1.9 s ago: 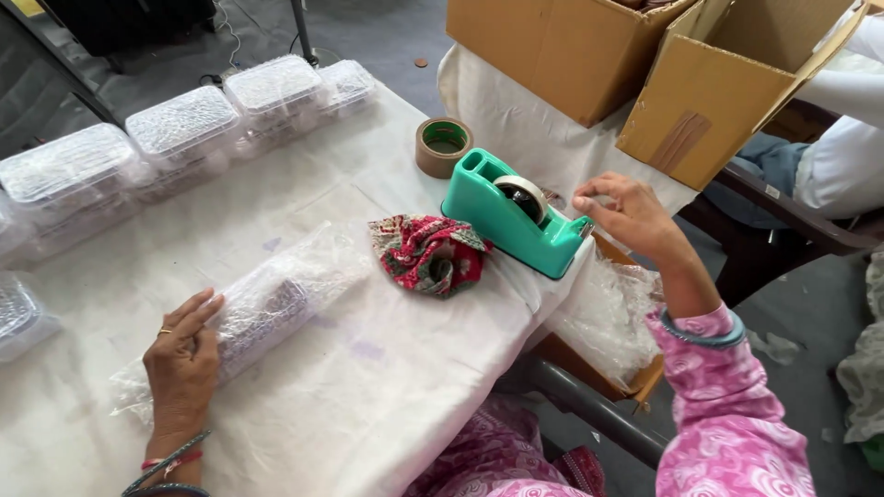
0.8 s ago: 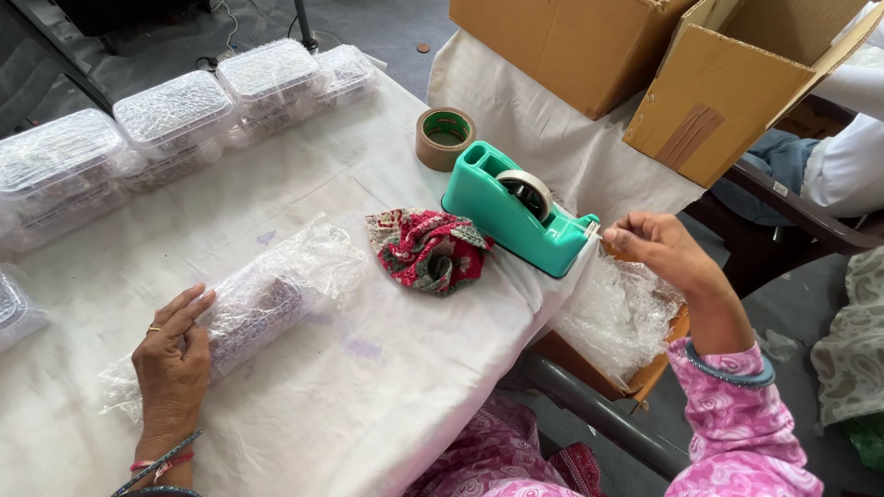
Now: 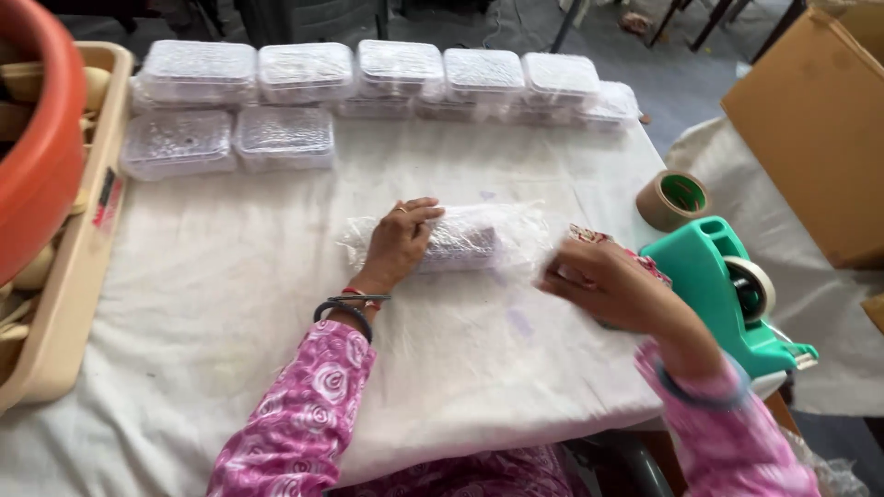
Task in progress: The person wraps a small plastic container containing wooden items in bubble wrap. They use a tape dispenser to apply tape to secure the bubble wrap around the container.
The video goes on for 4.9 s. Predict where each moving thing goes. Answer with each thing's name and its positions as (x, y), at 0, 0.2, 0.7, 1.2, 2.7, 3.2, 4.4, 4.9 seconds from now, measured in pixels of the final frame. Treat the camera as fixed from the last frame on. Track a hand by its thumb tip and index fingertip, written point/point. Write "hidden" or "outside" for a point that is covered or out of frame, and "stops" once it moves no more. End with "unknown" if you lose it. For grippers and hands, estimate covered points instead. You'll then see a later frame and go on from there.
strip of clear tape: (539, 277) (451, 221) (444, 219) hidden hidden hidden hidden hidden
left hand: (425, 222)/(441, 214) (426, 221)/(440, 214) (427, 225)/(439, 215) (423, 224)/(440, 217) (374, 209)/(376, 202) (399, 224)/(391, 207) (431, 201)/(417, 195) (399, 197)/(396, 183)
right hand: (541, 287)/(550, 280) (456, 225)/(466, 222) (446, 227)/(450, 209) (472, 205)/(486, 196) (403, 232)/(407, 220) (409, 236)/(410, 223) (442, 239)/(439, 188) (452, 237)/(444, 232)

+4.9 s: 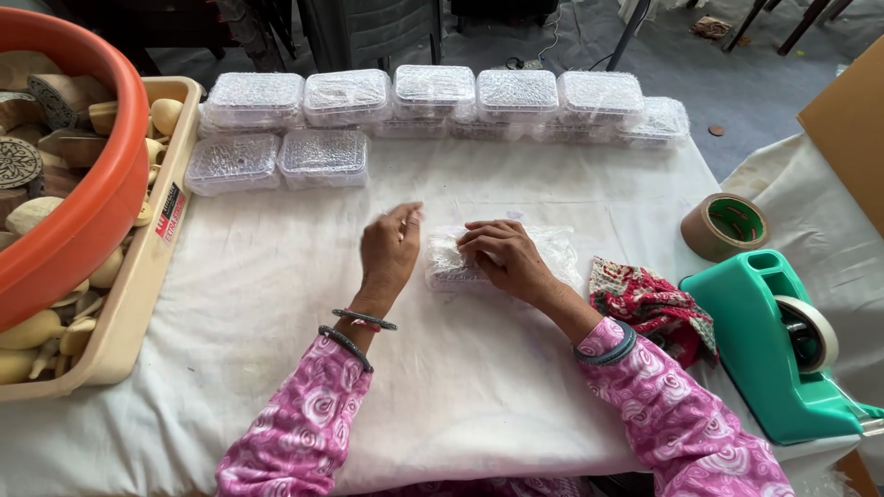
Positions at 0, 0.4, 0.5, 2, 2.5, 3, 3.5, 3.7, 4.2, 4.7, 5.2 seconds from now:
left hand: (420, 215)/(419, 200) (453, 246)/(457, 219) (452, 247)/(456, 220) (460, 255)/(518, 218) (459, 262)/(509, 226) (456, 270)/(519, 228) (458, 269)/(522, 232) (458, 269)/(525, 231) (466, 257)/(517, 228) (462, 268)/(513, 235) (474, 259)/(493, 234)
right hand: (471, 256)/(464, 251) (465, 253)/(466, 233) (464, 254)/(465, 231) (520, 309)/(531, 253) (541, 238)/(548, 201) (541, 270)/(523, 257) (525, 266)/(523, 259) (528, 262)/(526, 257) (527, 266)/(549, 232) (528, 247)/(543, 228) (510, 230)/(513, 220)

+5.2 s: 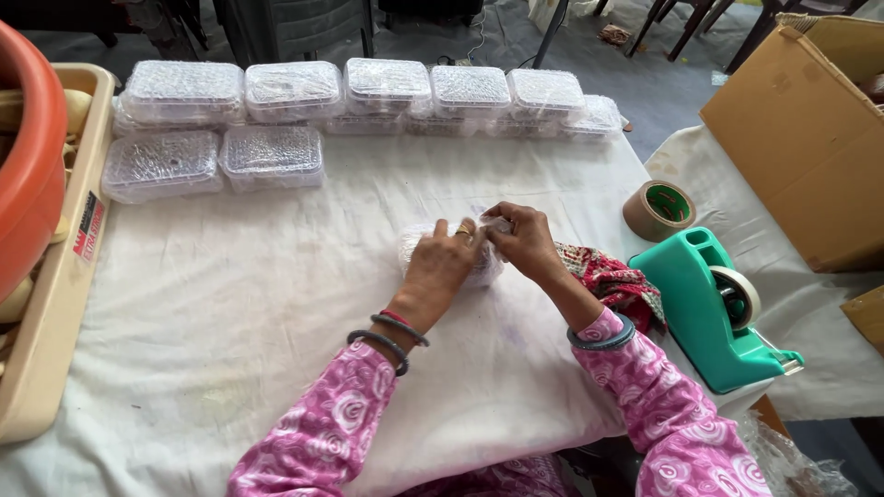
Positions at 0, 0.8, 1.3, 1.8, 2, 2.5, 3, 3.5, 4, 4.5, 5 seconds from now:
left hand: (449, 258)/(467, 233) (441, 255)/(469, 217) (474, 271)/(463, 263) (474, 273)/(461, 268) (475, 275)/(462, 270) (474, 274)/(459, 274) (433, 239)/(432, 212) (452, 254)/(462, 209) (396, 219)/(388, 197) (395, 233)/(361, 201) (381, 233)/(388, 225)
right hand: (483, 229)/(485, 219) (467, 257)/(461, 241) (506, 218)/(502, 209) (481, 238)/(482, 229) (487, 235)/(480, 226) (481, 243)/(478, 240) (473, 265)/(468, 243) (474, 267)/(472, 252) (471, 274)/(468, 252) (469, 269)/(465, 241) (435, 266)/(426, 249)

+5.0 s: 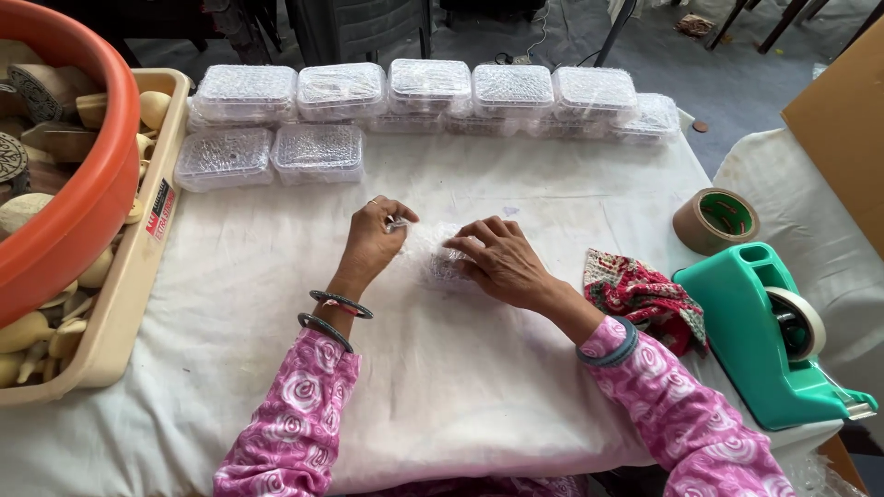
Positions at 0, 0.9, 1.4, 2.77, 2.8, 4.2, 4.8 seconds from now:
left hand: (407, 227)/(413, 220) (372, 273)/(365, 227) (408, 240)/(392, 212) (446, 192)/(449, 234) (444, 191)/(449, 233) (489, 256)/(458, 211) (485, 253)/(463, 216)
right hand: (457, 264)/(449, 245) (440, 262)/(429, 234) (442, 263)/(430, 236) (485, 248)/(456, 226) (483, 251)/(455, 233) (486, 241)/(470, 174) (503, 265)/(506, 234)

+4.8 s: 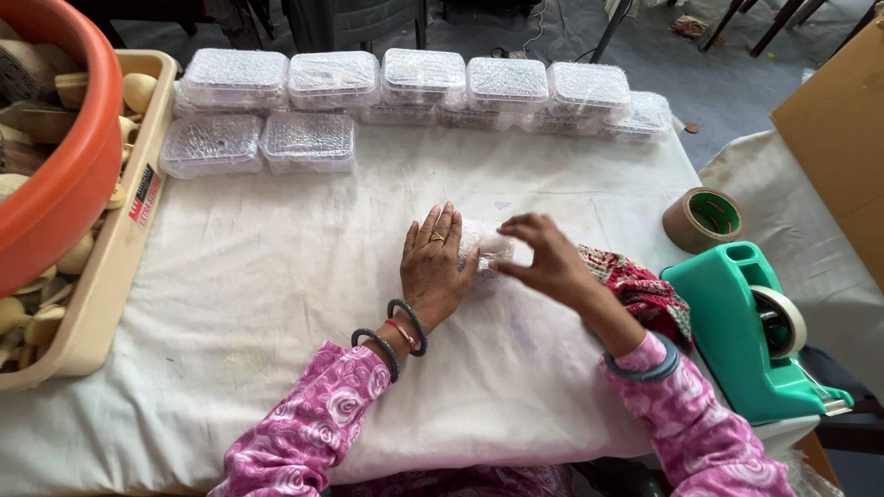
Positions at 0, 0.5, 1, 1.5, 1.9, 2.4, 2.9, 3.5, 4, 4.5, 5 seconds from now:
left hand: (477, 249)/(455, 211) (470, 239)/(457, 212) (474, 252)/(455, 212) (472, 253)/(453, 215) (447, 244)/(418, 200) (443, 254)/(441, 214) (433, 241)/(438, 237) (486, 275)/(467, 229) (487, 289)/(473, 241) (486, 291)/(475, 243) (486, 285)/(467, 238)
right hand: (494, 261)/(498, 231) (490, 251)/(492, 236) (471, 283)/(479, 235) (495, 256)/(495, 233) (478, 260)/(470, 219) (481, 259)/(455, 240) (480, 261)/(457, 239) (478, 258)/(490, 200) (508, 233)/(507, 209) (492, 243)/(496, 231) (478, 262)/(458, 230)

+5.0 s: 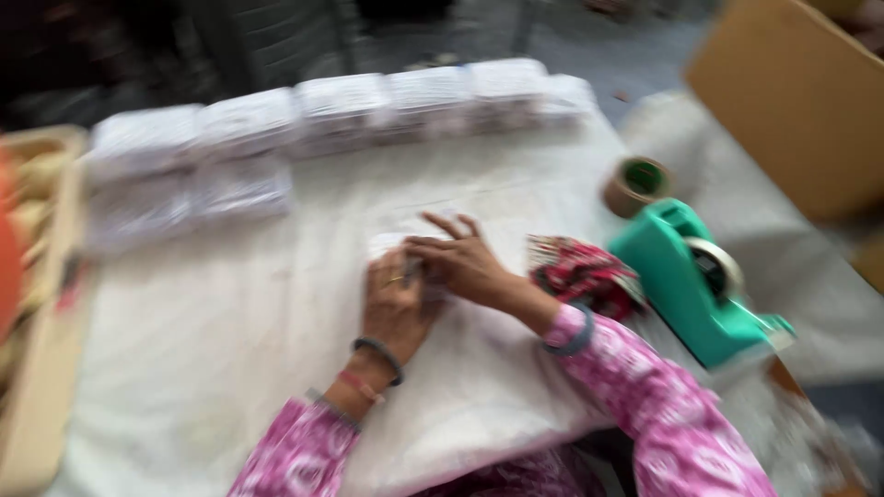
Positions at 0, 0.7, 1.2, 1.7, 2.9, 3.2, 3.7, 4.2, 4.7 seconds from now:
strip of clear tape: hidden hidden (753, 300) (762, 296) (794, 360) (786, 360) (777, 353) (651, 368) (414, 245)
right hand: (433, 276)/(407, 248) (766, 295)/(768, 287) (770, 317)/(758, 320) (782, 299)/(773, 309) (819, 371)/(806, 381) (802, 374)/(791, 379) (775, 362)/(774, 371) (658, 376)/(668, 362) (416, 242)/(429, 245)

